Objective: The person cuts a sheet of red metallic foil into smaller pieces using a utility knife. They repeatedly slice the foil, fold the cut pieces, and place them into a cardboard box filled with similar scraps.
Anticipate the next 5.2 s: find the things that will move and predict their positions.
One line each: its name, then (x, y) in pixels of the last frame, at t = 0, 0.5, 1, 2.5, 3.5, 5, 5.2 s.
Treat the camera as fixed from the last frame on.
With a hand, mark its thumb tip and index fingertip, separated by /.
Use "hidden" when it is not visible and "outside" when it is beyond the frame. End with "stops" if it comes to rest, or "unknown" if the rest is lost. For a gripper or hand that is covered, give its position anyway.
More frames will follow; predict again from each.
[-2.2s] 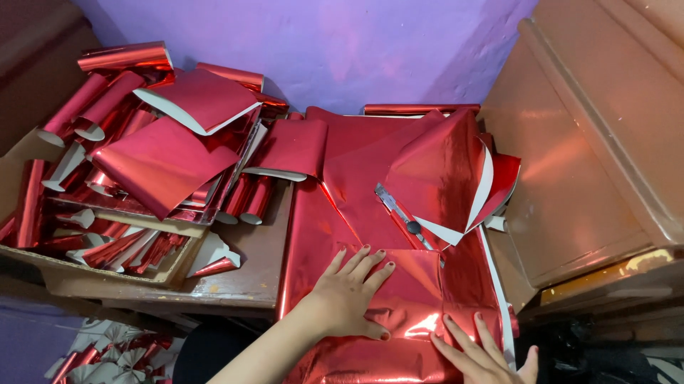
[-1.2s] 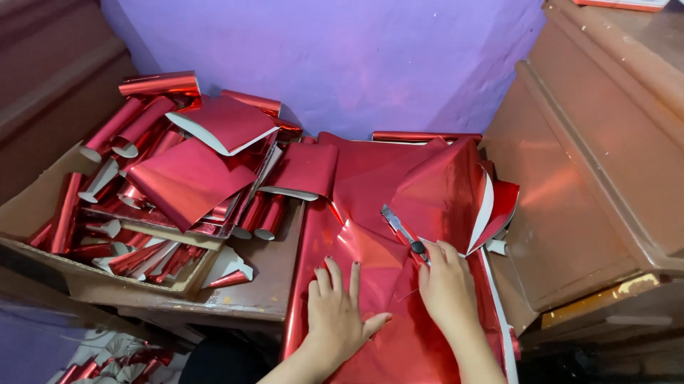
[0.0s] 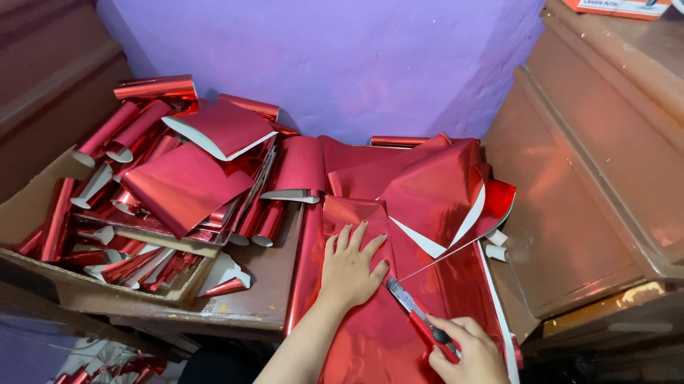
red utility knife: (422, 318) (421, 319) (413, 332) (429, 323) (425, 308) (413, 268) (415, 280)
folded red foil piece: (357, 243) (357, 244) (356, 254) (357, 262) (360, 261) (360, 260) (362, 267)
left hand: (386, 260)/(384, 234) (386, 258)/(385, 234) (392, 275)/(392, 252) (395, 273)/(386, 244) (397, 275)/(391, 245) (396, 276)/(389, 244) (398, 285)/(393, 251)
right hand: (435, 350)/(430, 317) (434, 348)/(427, 313) (410, 361)/(422, 342) (435, 352)/(429, 313) (432, 332)/(424, 300) (416, 285)/(412, 259) (418, 296)/(414, 267)

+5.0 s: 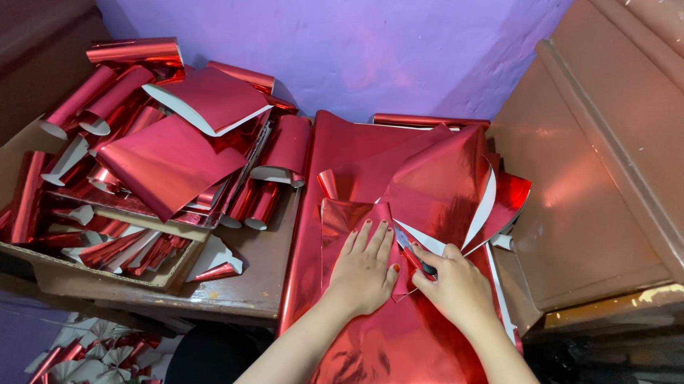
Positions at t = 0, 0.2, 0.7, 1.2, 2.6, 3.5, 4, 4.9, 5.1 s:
red utility knife: (417, 257) (419, 269) (420, 294) (421, 294) (432, 258) (432, 258) (432, 258) (432, 247) (443, 246)
folded red foil piece: (360, 246) (363, 254) (361, 276) (361, 279) (358, 273) (332, 246) (246, 156) (308, 181) (308, 181)
left hand: (398, 264)/(391, 230) (400, 274)/(395, 238) (382, 308)/(392, 261) (389, 262)/(393, 236) (369, 283)/(367, 243) (309, 270)/(309, 240) (237, 182)/(194, 155) (387, 258)/(395, 232) (401, 238)/(402, 210)
right hand: (419, 274)/(415, 246) (420, 286)/(417, 255) (424, 316)/(418, 281) (421, 316)/(419, 283) (381, 307)/(407, 269) (369, 263)/(374, 234) (272, 192)/(296, 154) (433, 270)/(453, 237) (441, 272)/(466, 243)

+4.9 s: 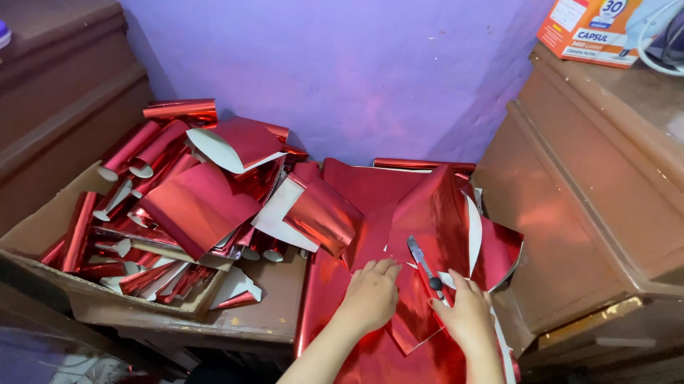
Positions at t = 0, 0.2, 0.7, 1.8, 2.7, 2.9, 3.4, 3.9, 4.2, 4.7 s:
red utility knife: (431, 276) (441, 275) (476, 272) (470, 268) stops
rectangular red foil sheet with white back: (411, 311) (412, 309) (419, 311) (403, 306) (386, 313) (384, 315) (404, 333) stops
left hand: (391, 287)/(397, 263) (402, 270)/(402, 244) (384, 275)/(391, 276) (334, 327)/(340, 341) (367, 342)/(347, 309) (374, 340)/(363, 308) (375, 351)/(371, 319) (373, 355)/(371, 326) (373, 355)/(372, 327) (371, 354)/(369, 320)
right hand: (433, 298)/(449, 267) (440, 300)/(460, 273) (469, 293)/(492, 268) (431, 316)/(485, 277) (392, 361)/(383, 326) (385, 374)/(380, 334) (399, 352)/(400, 322) (396, 355)/(396, 322) stops

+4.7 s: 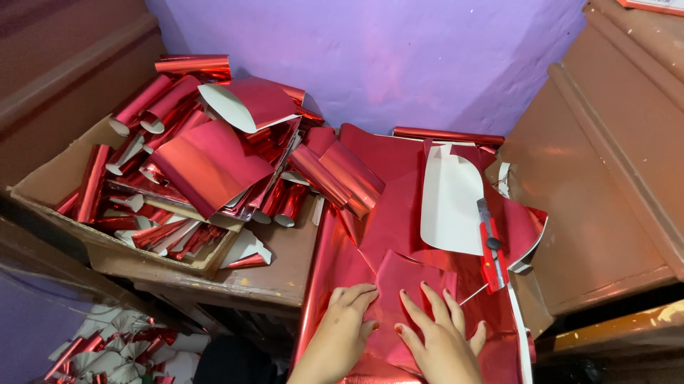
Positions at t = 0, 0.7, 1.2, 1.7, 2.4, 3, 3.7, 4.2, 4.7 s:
rectangular red foil sheet with white back: (411, 308) (411, 309) (411, 309) (408, 306) (400, 270) stops
left hand: (377, 323)/(378, 290) (376, 322)/(378, 291) (374, 322)/(378, 290) (392, 318)/(387, 286) (389, 284)/(387, 259) (398, 298)/(423, 250) (431, 298)/(430, 251) (432, 299)/(431, 252) (435, 304)/(432, 251)
right hand: (400, 325)/(401, 294) (400, 327)/(403, 295) (399, 326)/(402, 295) (399, 325)/(403, 296) (398, 280)/(415, 241) (436, 287)/(436, 260) (448, 261)/(438, 260) (451, 288)/(441, 290) (465, 329)/(454, 329)

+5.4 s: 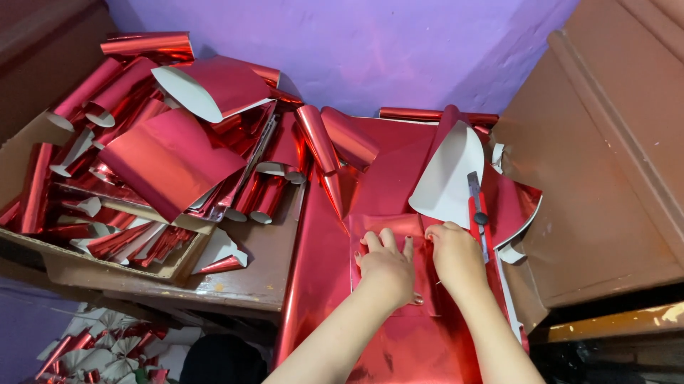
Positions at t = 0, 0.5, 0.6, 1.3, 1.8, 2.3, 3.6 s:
red utility knife: (478, 217) (478, 217) (478, 217) (477, 209) (474, 279) (485, 342) (465, 345)
rectangular red foil sheet with white back: (392, 265) (392, 264) (391, 266) (394, 263) (392, 248) (389, 250) (387, 250)
left hand: (421, 302)/(408, 242) (418, 299)/(406, 242) (416, 300)/(406, 242) (422, 298)/(407, 240) (425, 278)/(404, 233) (427, 280)/(407, 231) (432, 294)/(402, 237)
right hand: (435, 237)/(427, 239) (429, 239)/(429, 236) (429, 235)/(429, 233) (464, 222)/(473, 213) (486, 313)/(501, 267) outside/(497, 337) (461, 370)/(467, 345)

